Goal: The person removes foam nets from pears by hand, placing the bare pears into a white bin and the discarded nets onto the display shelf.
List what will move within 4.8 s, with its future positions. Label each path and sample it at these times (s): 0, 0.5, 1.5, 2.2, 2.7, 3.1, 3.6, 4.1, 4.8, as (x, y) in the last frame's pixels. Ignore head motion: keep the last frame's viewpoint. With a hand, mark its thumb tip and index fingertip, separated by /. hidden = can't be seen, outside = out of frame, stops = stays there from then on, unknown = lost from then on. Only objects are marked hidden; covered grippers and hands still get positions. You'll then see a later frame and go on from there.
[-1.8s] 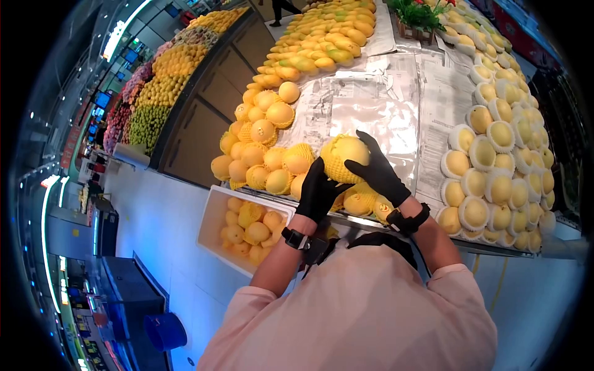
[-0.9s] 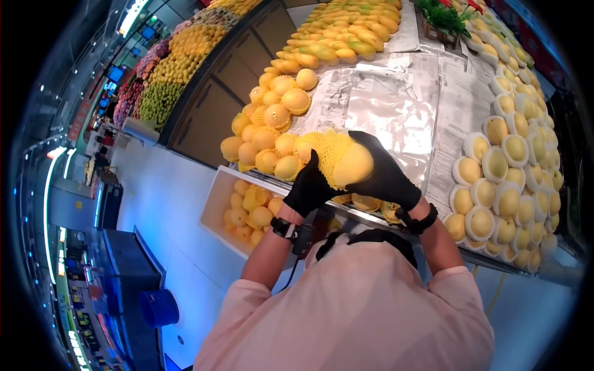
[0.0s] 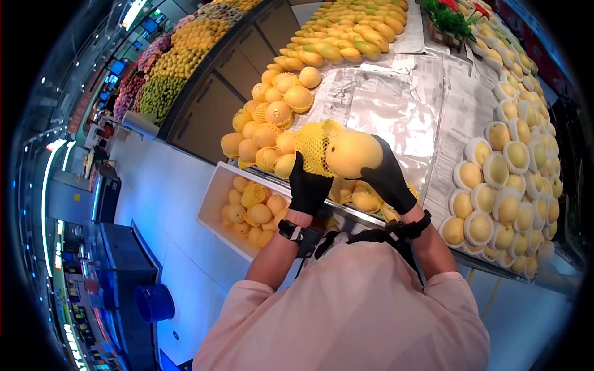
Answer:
pale yellow pear: (354, 154) (353, 153) (249, 193) (214, 199) (226, 192) (234, 190) (245, 190) stops
yellow foam net: (315, 147) (327, 170) (250, 170) (207, 195) (220, 189) (227, 187) (232, 195) (235, 185) (227, 190)
left hand: (300, 151)/(319, 141) (321, 167)/(329, 150) (271, 199)/(260, 185) (208, 199)/(210, 194) (223, 188)/(223, 187) (232, 185)/(230, 185) (246, 183)/(238, 184) (245, 180)/(239, 184) (223, 184)/(229, 185)
right hand: (358, 171)/(369, 138) (351, 173)/(364, 136) (328, 188)/(326, 157) (315, 190)/(314, 173) (329, 198)/(333, 185) (328, 206)/(334, 195) (324, 205)/(329, 196) (323, 204)/(328, 197) (320, 197)/(325, 191)

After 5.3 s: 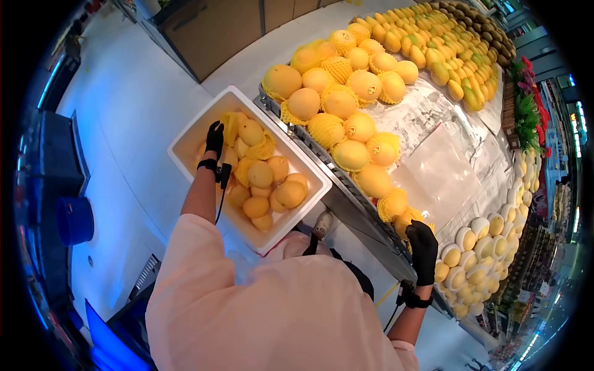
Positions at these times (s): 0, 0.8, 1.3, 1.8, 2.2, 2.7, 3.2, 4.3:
yellow foam net: (388, 96) (388, 96) (388, 96) (388, 96) (388, 96) (388, 96) (388, 96) (384, 85)
left hand: (223, 125)/(220, 121) (253, 134)/(256, 130) (281, 137)/(286, 152) (300, 147)/(304, 162) (312, 131)/(318, 145) (328, 132)/(335, 134) (330, 139)/(336, 142) (316, 136)/(322, 140)
right hand: (411, 232)/(413, 224) (431, 234)/(431, 226) (438, 232)/(438, 223) (443, 228)/(442, 219) (447, 213)/(447, 203) (432, 155)/(439, 139) (394, 107)/(407, 78) (391, 92)/(399, 76)

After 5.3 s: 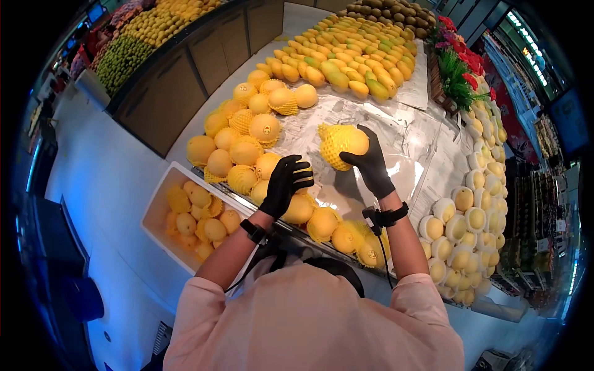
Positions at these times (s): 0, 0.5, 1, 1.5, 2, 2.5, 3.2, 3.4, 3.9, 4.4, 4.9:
golden yellow pear: (351, 144) (365, 179) (378, 194) (382, 204) (389, 207) (379, 214) (333, 214) (331, 216) (288, 215) (277, 222) (271, 229)
yellow foam net: (333, 147) (352, 175) (366, 188) (367, 195) (373, 194) (362, 206) (321, 225) (314, 216) (266, 217) (209, 229) (203, 244)
left hand: (291, 164)/(299, 158) (347, 162)/(370, 170) (365, 188)/(374, 182) (353, 190)/(368, 186) (362, 199)/(365, 189) (364, 199)/(377, 199) (357, 233)/(355, 219) (334, 225)/(333, 208) (255, 211)/(270, 203) (198, 226)/(209, 222) (189, 237)/(185, 238)
right hand: (341, 156)/(358, 130) (353, 196)/(386, 164) (375, 214)/(396, 186) (391, 220)/(393, 197) (392, 227)/(402, 196) (379, 236)/(402, 205) (376, 240)/(376, 218) (343, 239)/(350, 209) (279, 241)/(282, 206) (267, 237)/(272, 211) (260, 242)/(263, 219)

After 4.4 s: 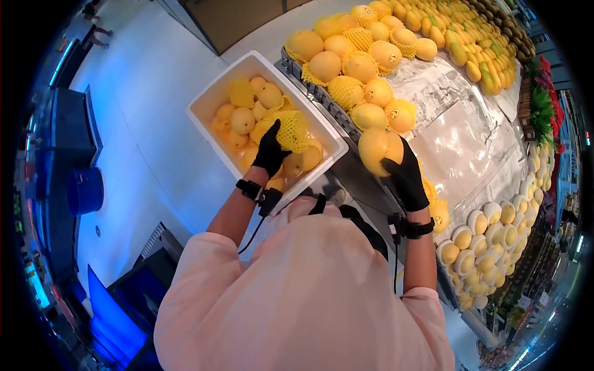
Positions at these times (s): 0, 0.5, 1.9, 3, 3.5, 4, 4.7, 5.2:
golden yellow pear: (381, 150) (371, 154) (265, 143) (277, 136) (277, 136) (277, 136) hidden hidden
yellow foam net: (289, 130) (259, 147) (245, 156) (245, 156) hidden hidden hidden hidden
left hand: (279, 122)/(292, 122) (247, 135)/(239, 134) (265, 144)/(265, 137) (252, 124)/(244, 128) (259, 118)/(259, 116) (309, 90)/(309, 88) (406, 72)/(407, 65) (425, 68)/(418, 50)
right hand: (382, 161)/(390, 136) (373, 163)/(377, 140) (341, 179)/(348, 147) (363, 185)/(367, 168) (392, 180)/(388, 181) (424, 187)/(420, 184) (458, 200)/(457, 192) (461, 201)/(459, 195)

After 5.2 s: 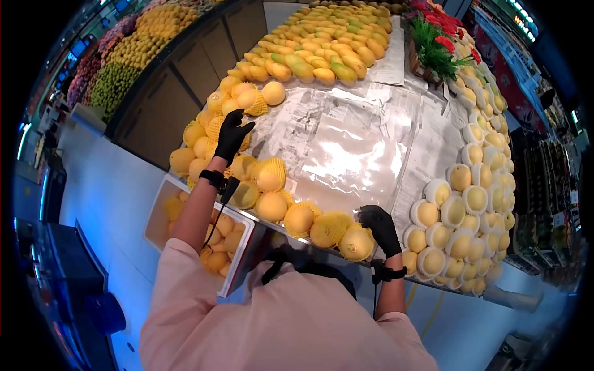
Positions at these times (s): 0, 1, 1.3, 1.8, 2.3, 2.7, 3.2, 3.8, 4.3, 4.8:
bare yellow pear: (273, 93) (275, 92) (274, 92) (274, 93) (274, 92) (268, 82) (271, 99) (306, 173) (346, 186) (352, 176)
left hand: (253, 124)/(243, 111) (277, 101)/(277, 80) (277, 99)/(276, 82) (276, 103)/(278, 84) (278, 100)/(277, 81) (275, 93)/(270, 75) (269, 102)/(269, 85) (309, 196)/(308, 150) (310, 189)/(313, 153) (311, 184)/(314, 166)
right hand: (366, 215)/(362, 209) (354, 210)/(353, 204) (355, 213)/(356, 208) (357, 217)/(355, 210) (362, 224)/(362, 218) (362, 220)/(362, 215) (340, 195)/(338, 186) (319, 192)/(333, 151) (334, 200)/(342, 175) (351, 188)/(364, 159)

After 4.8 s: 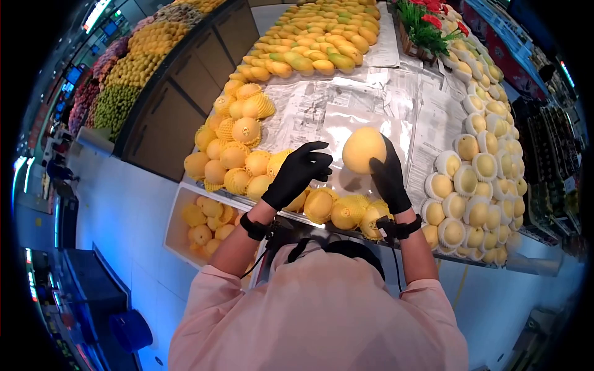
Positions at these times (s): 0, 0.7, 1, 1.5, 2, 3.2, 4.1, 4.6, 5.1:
bare yellow pear: (364, 150) (343, 171) (325, 188) (231, 225) (187, 244) (226, 215) (216, 218) stops
left hand: (326, 163)/(327, 147) (321, 167)/(336, 155) (300, 183)/(318, 173) (223, 221)/(238, 206) (190, 241)/(193, 234) (238, 214)/(231, 207) (212, 212)/(214, 211) (225, 212)/(224, 219) (220, 224)/(229, 222)
right hand: (365, 160)/(372, 135) (368, 183)/(390, 143) (372, 187)/(377, 163) (351, 188)/(347, 174) (334, 193)/(331, 181) (343, 225)/(345, 216) (345, 213)/(344, 204) (343, 199)/(343, 186) (289, 178)/(286, 153)

